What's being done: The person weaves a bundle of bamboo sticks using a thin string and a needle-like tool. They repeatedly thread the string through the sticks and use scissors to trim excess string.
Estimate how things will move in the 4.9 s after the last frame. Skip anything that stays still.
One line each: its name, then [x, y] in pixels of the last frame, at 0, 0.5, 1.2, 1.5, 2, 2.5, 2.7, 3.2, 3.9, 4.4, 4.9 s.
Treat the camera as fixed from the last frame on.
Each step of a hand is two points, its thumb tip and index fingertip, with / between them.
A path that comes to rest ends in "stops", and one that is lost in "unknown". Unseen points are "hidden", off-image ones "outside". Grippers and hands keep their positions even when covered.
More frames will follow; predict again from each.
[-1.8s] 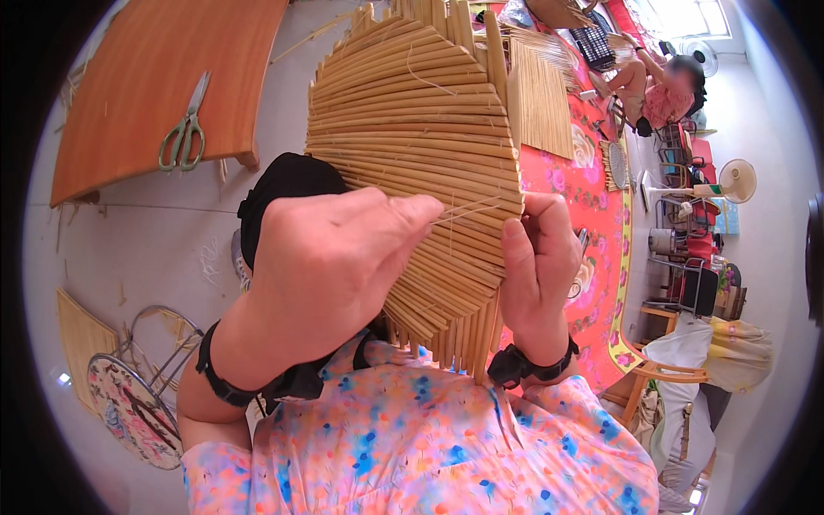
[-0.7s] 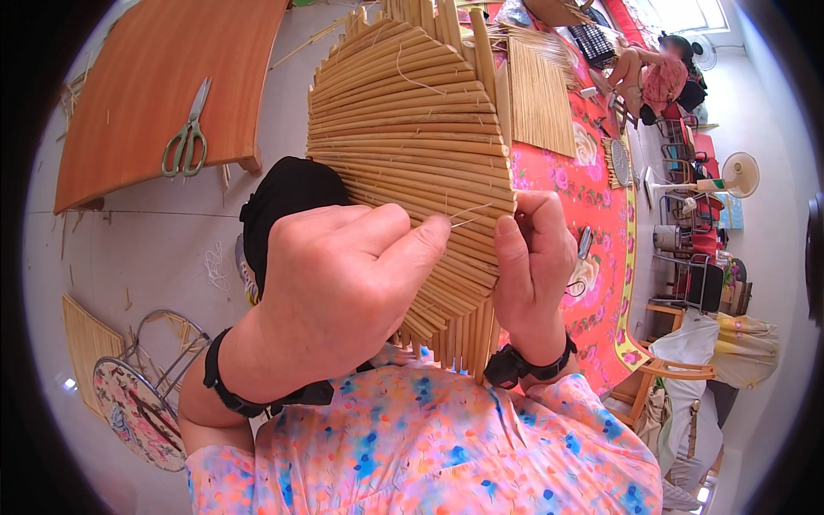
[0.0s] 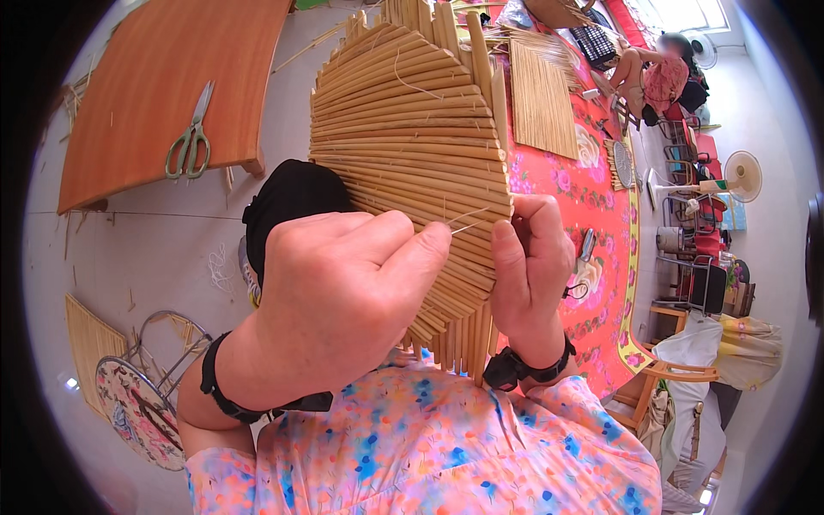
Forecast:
woven bamboo stick panel: [417, 173] [417, 173] [418, 171] [425, 183] [434, 186] [431, 184] [420, 183] [430, 185] [437, 188] stops
needle with thin string: [463, 228] [465, 229] [447, 230] [424, 232] [425, 221] [409, 219] [385, 224] [384, 223] [390, 229] [457, 216] [473, 221]
left hand: [411, 270]/[425, 232] [413, 271]/[426, 232] [398, 256]/[417, 234] [380, 248]/[402, 233] [383, 232]/[414, 218] [372, 230]/[397, 217] [353, 241]/[373, 223] [346, 230]/[380, 218] [367, 236]/[382, 231] [403, 223]/[412, 223] [405, 232]/[426, 193]
right hand: [490, 219]/[501, 206] [490, 222]/[500, 206] [462, 229]/[479, 204] [448, 251]/[463, 213] [439, 252]/[461, 225] [424, 260]/[457, 237] [411, 262]/[444, 237] [417, 265]/[445, 243] [418, 267]/[450, 233] [427, 262]/[456, 227] [423, 275]/[452, 227]

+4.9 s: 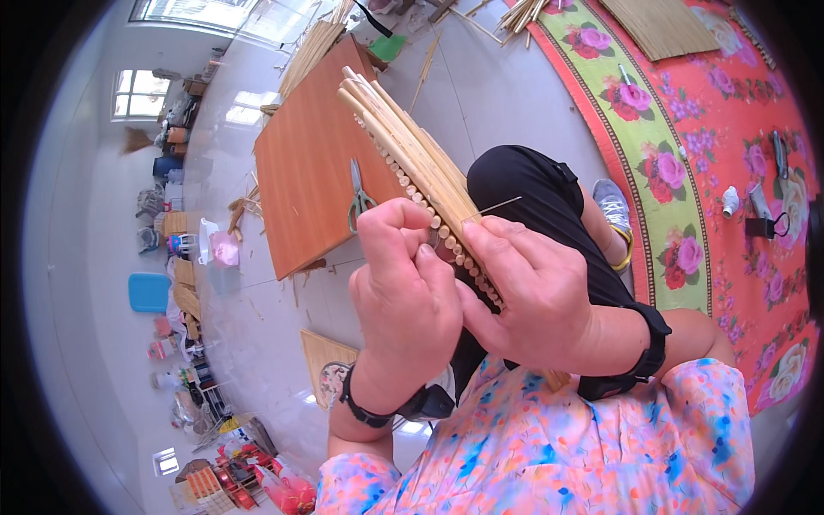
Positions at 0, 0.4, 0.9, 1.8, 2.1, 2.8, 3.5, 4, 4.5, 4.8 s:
woven bamboo stick panel: [438, 196] [425, 225] [350, 174] [514, 182] [523, 196] [541, 143] [546, 154] [501, 185] [499, 177] [495, 178]
needle with thin string: [497, 206] [464, 220] hidden hidden hidden hidden hidden [562, 173] [570, 164] [571, 168]
dark brown pliers: [387, 391] [387, 391] [387, 391] [387, 391] [387, 391] [387, 391] [371, 370] [488, 231] [521, 218] [527, 218]
left hand: [427, 242]/[413, 213] [355, 176]/[372, 156] [279, 238]/[264, 228] [622, 343]/[605, 247] [594, 336]/[618, 274] [534, 292]/[539, 261] [381, 371]/[387, 377] [494, 267]/[486, 266] [541, 243]/[538, 232] [544, 241]/[532, 238]
right hand: [461, 270]/[466, 223] [452, 279]/[446, 244] [442, 347]/[437, 323] [612, 203]/[602, 203] [618, 203]/[610, 207] [647, 125]/[644, 122] [626, 122]/[631, 126] [572, 186]/[606, 202] [568, 188]/[597, 199] [565, 195]/[595, 201]

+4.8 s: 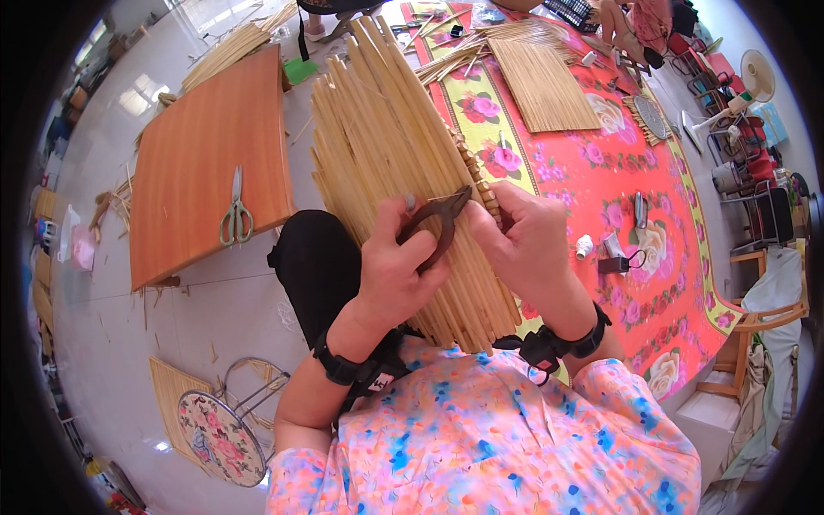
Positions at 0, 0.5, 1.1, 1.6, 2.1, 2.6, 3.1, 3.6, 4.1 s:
woven bamboo stick panel: [409, 187] [415, 193] [413, 211] [411, 214] [399, 189] [370, 203] [358, 192] [356, 174] [348, 175]
needle with thin string: [469, 191] [356, 230] [395, 220] [392, 248] [388, 252] [383, 258] [343, 244] [345, 235] [305, 253]
dark brown pliers: [438, 219] [358, 248] [212, 398] [227, 424] stops
left hand: [436, 251]/[428, 245] [361, 283]/[345, 294] [224, 404]/[221, 408] [298, 290]/[290, 275] [417, 217]/[418, 197] [340, 231]/[337, 215] [341, 251]/[341, 244] [351, 256]/[349, 243] [286, 252]/[305, 256]
right hand: [469, 204]/[490, 213] [481, 189]/[500, 202] [476, 185]/[488, 195] [477, 189]/[488, 195] [442, 220]/[455, 209] [401, 247]/[412, 214] [383, 269]/[391, 229] [384, 268]/[391, 221] [378, 265]/[383, 210]

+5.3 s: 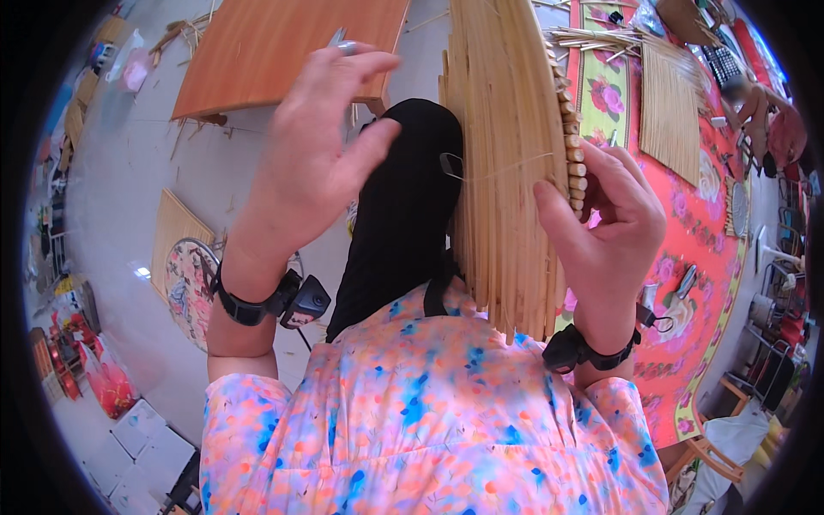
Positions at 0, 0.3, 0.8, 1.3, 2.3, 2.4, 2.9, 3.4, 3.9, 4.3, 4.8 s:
woven bamboo stick panel: [512, 161] [506, 166] [510, 158] [515, 145] [511, 135] [512, 136] [512, 136] [510, 137] [506, 134] [502, 135] [486, 114]
needle with thin string: [451, 166] [456, 184] [490, 181] [472, 188] [532, 173] [535, 174] [535, 172] [532, 171] [520, 175] [498, 177] [439, 173]
left hand: [392, 127]/[407, 81] [423, 199]/[433, 169] [472, 187]/[474, 174] [476, 164]/[480, 132] [487, 182]/[485, 172] [486, 183]/[487, 171] [483, 187]/[488, 172] [472, 195]/[481, 180] [472, 189]/[480, 179] [457, 179]/[469, 167] [402, 178]/[420, 169]
right hand: [545, 182]/[563, 140] [549, 182]/[572, 142] [558, 185]/[576, 146] [550, 195]/[574, 155] [553, 206]/[578, 155] [553, 207]/[578, 156] [552, 207]/[578, 159] [549, 210]/[573, 159] [533, 210]/[556, 157] [511, 210]/[539, 155] [470, 214]/[505, 148]

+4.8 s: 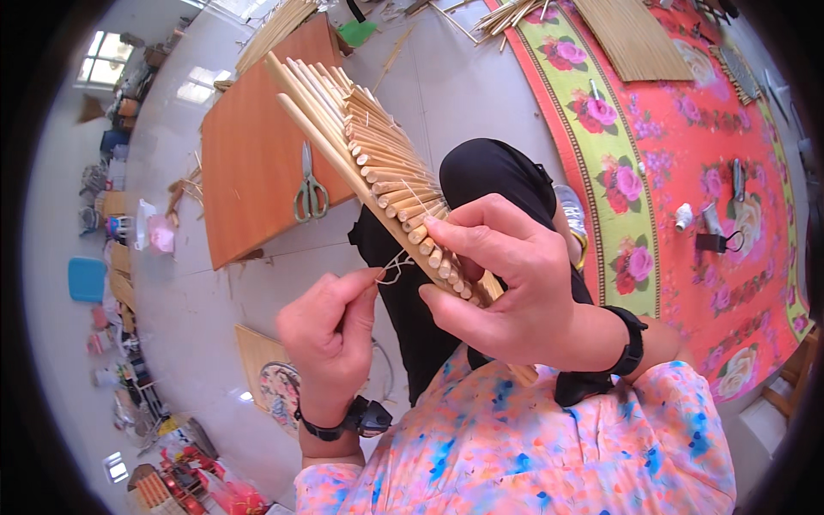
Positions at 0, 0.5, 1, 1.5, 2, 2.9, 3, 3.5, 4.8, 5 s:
woven bamboo stick panel: [397, 200] [400, 186] [393, 188] [392, 184] [394, 180] [391, 190] [390, 192] [391, 191] [371, 241] [331, 252]
needle with thin string: [397, 264] [400, 253] [400, 260] [398, 255] [403, 254] [386, 260] [383, 265] [400, 258] [395, 281] [395, 235]
left hand: [370, 283]/[377, 271] [379, 266]/[385, 253] [373, 275]/[376, 263] [374, 266]/[378, 254] [381, 264]/[385, 252] [379, 268]/[377, 255] [375, 271]/[371, 260] [379, 262]/[381, 252] [316, 207]/[322, 189] [265, 212]/[249, 198]
right hand: [435, 286]/[425, 221] [443, 281]/[435, 214] [441, 278]/[428, 205] [440, 281]/[429, 209] [440, 280]/[432, 208] [430, 290]/[425, 228] [435, 290]/[427, 230] [439, 286]/[428, 217] [440, 296]/[401, 243] [489, 305]/[449, 301]

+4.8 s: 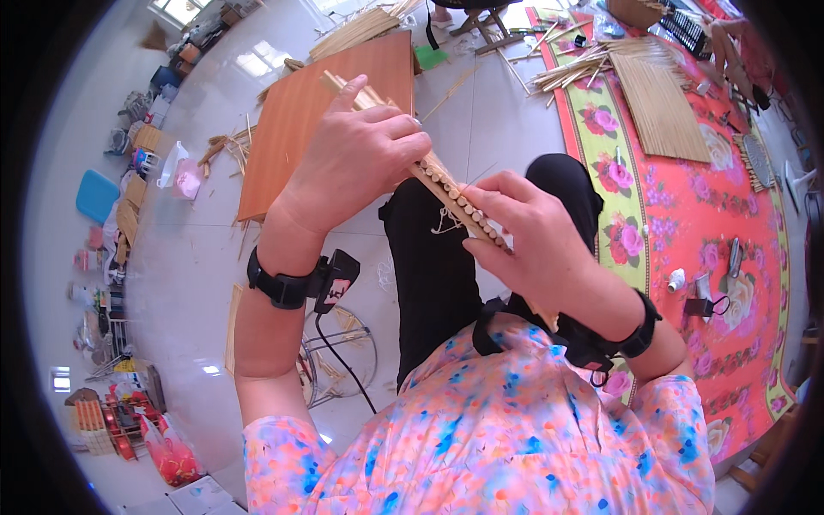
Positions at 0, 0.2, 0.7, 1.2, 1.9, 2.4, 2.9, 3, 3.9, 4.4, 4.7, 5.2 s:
woven bamboo stick panel: [438, 187] [426, 166] [550, 40] [531, 176] [545, 187] [545, 176] [540, 171] [543, 171] [534, 177] [525, 171] stops
needle with thin string: [445, 221] [458, 184] [491, 88] [535, 149] [577, 224] hidden hidden hidden [525, 212] [500, 222] [512, 213] [513, 213]
left hand: [400, 156]/[413, 142] [368, 141]/[365, 125] [469, 138]/[447, 133] [565, 298]/[560, 219] [572, 299]/[594, 236] [581, 265]/[599, 214] [585, 263]/[596, 207] [588, 263]/[600, 208] [542, 207]/[558, 163] [528, 220]/[544, 169] [529, 217]/[538, 170] [534, 216]/[545, 168]
right hand: [475, 241]/[462, 188] [523, 216]/[512, 178] [473, 181]/[512, 114] [572, 220]/[559, 193] [618, 212]/[605, 240] [622, 215]/[606, 242] [615, 201]/[595, 221] [616, 202]/[601, 225] [584, 183]/[560, 211] [553, 194]/[543, 196] [583, 157]/[577, 139] [556, 191]/[557, 182]

